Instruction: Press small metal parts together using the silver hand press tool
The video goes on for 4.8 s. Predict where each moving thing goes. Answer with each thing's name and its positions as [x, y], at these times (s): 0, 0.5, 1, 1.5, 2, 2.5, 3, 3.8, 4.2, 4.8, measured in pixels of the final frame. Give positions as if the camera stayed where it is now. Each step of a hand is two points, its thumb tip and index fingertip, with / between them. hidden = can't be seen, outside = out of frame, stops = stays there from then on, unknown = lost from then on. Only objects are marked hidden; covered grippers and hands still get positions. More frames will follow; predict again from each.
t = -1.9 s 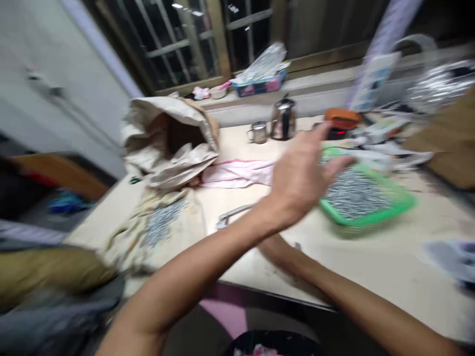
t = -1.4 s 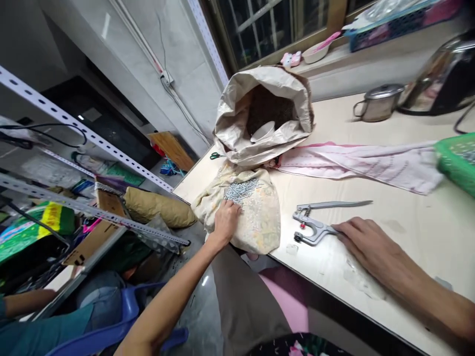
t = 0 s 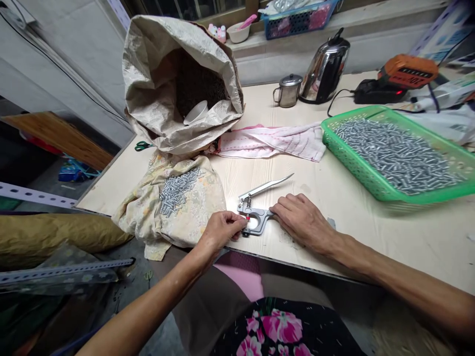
left hand: [249, 221]/[245, 224] [249, 222]/[246, 226] [253, 220]/[245, 223] [254, 221]/[248, 227] [252, 223]/[245, 230] [253, 222]/[246, 228] [267, 217]/[262, 201] [264, 206]/[258, 194] [248, 217]/[238, 224] [364, 135]/[343, 134]
right hand: [277, 212]/[276, 217] [277, 212]/[276, 217] [277, 213]/[275, 215] [278, 211]/[273, 216] [275, 212]/[271, 215] [278, 220]/[269, 186] [279, 219]/[277, 199] [286, 216]/[280, 186] [272, 216]/[272, 212] [275, 206]/[273, 207]

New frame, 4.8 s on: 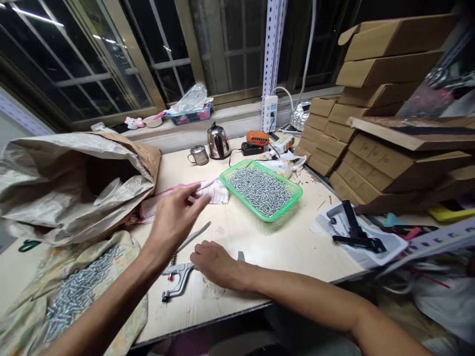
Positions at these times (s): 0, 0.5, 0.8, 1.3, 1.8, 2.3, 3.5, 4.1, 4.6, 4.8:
small metal pin: hidden hidden hidden hidden hidden [156, 296] [167, 295] stops
left hand: [204, 203]/[200, 201] [70, 277]/[77, 276] [88, 291]/[91, 293] [100, 284]/[105, 284] [104, 281]/[111, 277] [156, 296]/[157, 298] [170, 294]/[164, 304] [175, 294]/[161, 302] [175, 293]/[162, 302] [173, 293]/[164, 298]
right hand: [195, 264]/[194, 266] [193, 271]/[196, 275] [188, 275]/[193, 275] [191, 280]/[195, 275] [188, 272]/[195, 273] [190, 269]/[195, 271] stops

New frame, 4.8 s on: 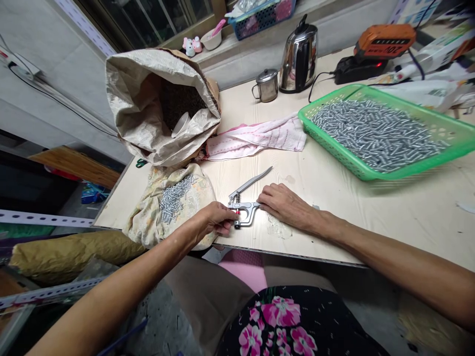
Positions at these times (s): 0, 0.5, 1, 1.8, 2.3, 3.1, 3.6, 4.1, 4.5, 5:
silver hand press tool: [251, 207] [249, 208] [249, 209] [255, 203] [262, 200] [255, 209] [248, 215] [251, 206] stops
small metal pin: [237, 219] [236, 219] [235, 221] hidden hidden hidden [236, 228] [223, 208] [227, 208] [233, 208]
left hand: [242, 218]/[236, 219] [243, 219]/[233, 221] [239, 220]/[233, 224] [258, 212]/[255, 189] [260, 204]/[257, 204] [258, 216]/[253, 200] [235, 226]/[229, 233] [215, 212]/[218, 208] [225, 203]/[227, 206] [235, 207]/[234, 209]
right hand: [258, 206]/[262, 206] [257, 214]/[253, 191] [262, 213]/[257, 183] [266, 212]/[258, 187] [267, 200]/[268, 201] [266, 215]/[261, 198] [262, 214]/[265, 213] [265, 204]/[269, 207] [265, 203]/[267, 205] [258, 204]/[250, 196]

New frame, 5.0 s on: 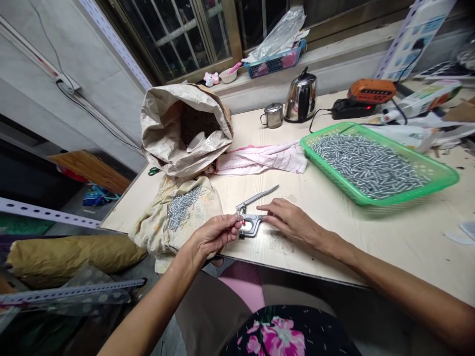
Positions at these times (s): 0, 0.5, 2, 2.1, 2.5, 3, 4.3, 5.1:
small metal pin: hidden hidden hidden hidden hidden [185, 215] [218, 227] [241, 231]
left hand: [242, 219]/[241, 220] [253, 222]/[253, 231] [187, 214]/[185, 219] [190, 215]/[187, 218] [186, 218]/[188, 219] [194, 220]/[194, 219] [221, 226]/[219, 226] [244, 230]/[240, 233]
right hand: [264, 218]/[256, 210] [249, 219]/[250, 223] unknown

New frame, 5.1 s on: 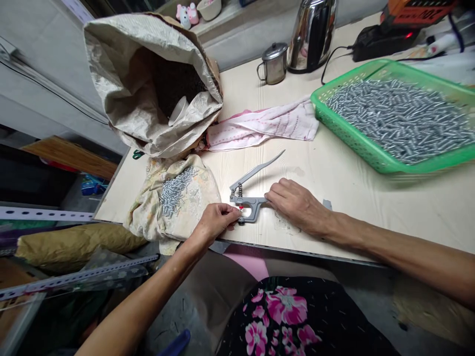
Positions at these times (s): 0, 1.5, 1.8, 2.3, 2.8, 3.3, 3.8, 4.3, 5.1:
left hand: [243, 212]/[240, 217] [252, 221]/[241, 222] [250, 219]/[241, 221] [252, 217]/[241, 222] [257, 216]/[240, 220] [254, 214]/[236, 219] [250, 214]/[238, 221] [268, 208]/[266, 182] [251, 191]/[244, 174]
right hand: [270, 198]/[272, 206] [274, 212]/[261, 181] [274, 211]/[259, 179] [272, 209]/[260, 178] [272, 208]/[259, 178] [270, 207]/[259, 177] [268, 205]/[264, 182] [275, 208]/[266, 182] [271, 202]/[263, 174]

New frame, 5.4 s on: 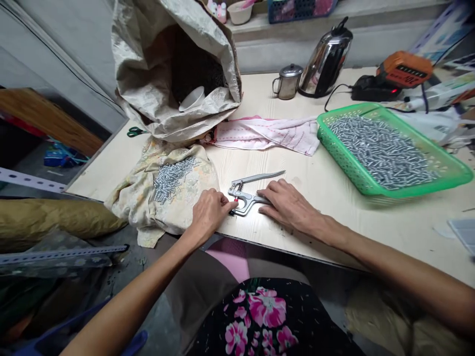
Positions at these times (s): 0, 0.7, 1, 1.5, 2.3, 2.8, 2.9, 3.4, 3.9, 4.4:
silver hand press tool: [250, 199] [258, 190] [261, 189] [256, 194] [257, 198] stops
small metal pin: hidden hidden hidden hidden [222, 199] [233, 203] [238, 204] [242, 209] stops
left hand: [235, 201]/[226, 209] [281, 157]/[270, 164] [308, 110]/[302, 107] [196, 182]/[195, 188] [222, 203]/[224, 203] [236, 203]/[233, 206] [243, 204]/[237, 207] [246, 207]/[240, 212] [245, 209]/[241, 214] [249, 210]/[240, 214]
right hand: [261, 207]/[259, 198] [273, 193]/[267, 196] [272, 194]/[265, 198] [270, 196]/[266, 200] stops

